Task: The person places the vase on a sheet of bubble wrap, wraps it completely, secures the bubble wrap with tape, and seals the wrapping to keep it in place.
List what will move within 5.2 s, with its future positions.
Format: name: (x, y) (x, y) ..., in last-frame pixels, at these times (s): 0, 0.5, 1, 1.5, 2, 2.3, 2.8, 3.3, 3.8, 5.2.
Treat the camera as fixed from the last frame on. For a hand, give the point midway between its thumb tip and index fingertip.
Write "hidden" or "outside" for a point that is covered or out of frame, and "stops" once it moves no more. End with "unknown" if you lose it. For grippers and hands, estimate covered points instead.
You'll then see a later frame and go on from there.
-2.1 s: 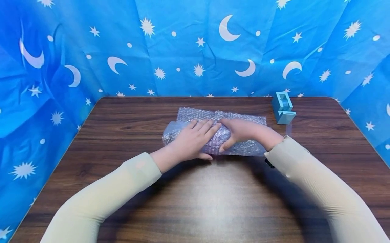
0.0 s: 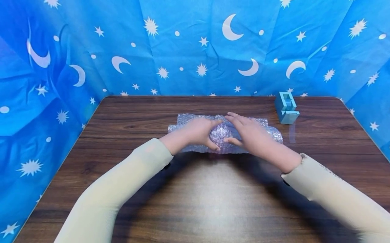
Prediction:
vase wrapped in bubble wrap: (222, 136) (222, 134) (222, 133) (222, 132) (221, 130) (222, 130) (222, 128) (222, 126) (222, 126) (222, 135)
left hand: (213, 135) (212, 133) (210, 130) (210, 128) (209, 128) (210, 133) (210, 132) (209, 128) (209, 128) (209, 134)

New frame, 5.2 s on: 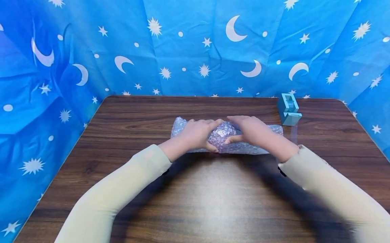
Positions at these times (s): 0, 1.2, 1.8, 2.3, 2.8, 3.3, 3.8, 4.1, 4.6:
vase wrapped in bubble wrap: (224, 136) (225, 136) (224, 134) (224, 131) (223, 130) (223, 127) (222, 134) stops

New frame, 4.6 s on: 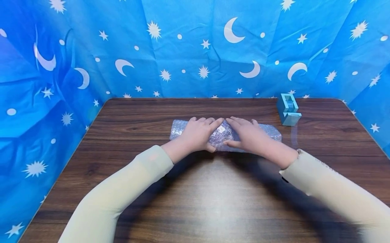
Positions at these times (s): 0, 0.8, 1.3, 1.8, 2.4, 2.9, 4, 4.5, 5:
vase wrapped in bubble wrap: (223, 136) (222, 133) (222, 132) (223, 131) (222, 131) (222, 130) (222, 126) (223, 129) (225, 128)
left hand: (211, 134) (209, 130) (210, 129) (210, 129) (213, 133) (210, 131) (210, 127) (211, 127) (213, 125)
right hand: (216, 130) (212, 132) (213, 131) (215, 129) (214, 127) (212, 125) (213, 123) (213, 121) (216, 121)

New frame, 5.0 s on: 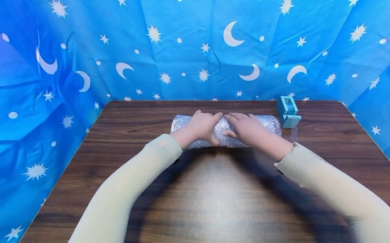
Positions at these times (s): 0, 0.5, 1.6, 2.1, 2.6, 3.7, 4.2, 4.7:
vase wrapped in bubble wrap: (224, 131) (224, 134) (222, 133) (219, 133) (218, 133) stops
left hand: (212, 128) (211, 130) (208, 125) (204, 126) (202, 129) (209, 125) (209, 131) (209, 134)
right hand: (215, 124) (218, 135) (218, 131) (216, 128) (209, 122) (203, 119) (214, 118) (212, 122)

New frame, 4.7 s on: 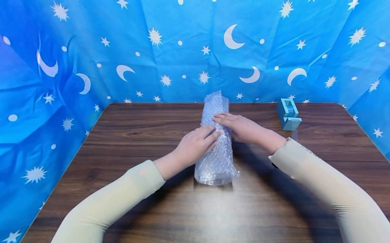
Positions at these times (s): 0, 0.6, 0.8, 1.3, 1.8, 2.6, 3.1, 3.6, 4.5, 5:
strip of clear tape: (294, 135) (294, 135) (294, 135) (294, 135) (294, 134) (293, 133) (293, 133) (292, 133) (282, 124) (240, 121)
right hand: (213, 124) (244, 103) (268, 106) (290, 114) unknown

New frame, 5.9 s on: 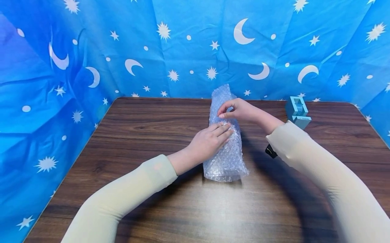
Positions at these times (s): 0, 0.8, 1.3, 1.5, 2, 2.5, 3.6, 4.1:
right hand: (211, 116) (210, 119) (209, 120) (211, 118) (222, 114) (228, 118) (227, 123) (230, 123)

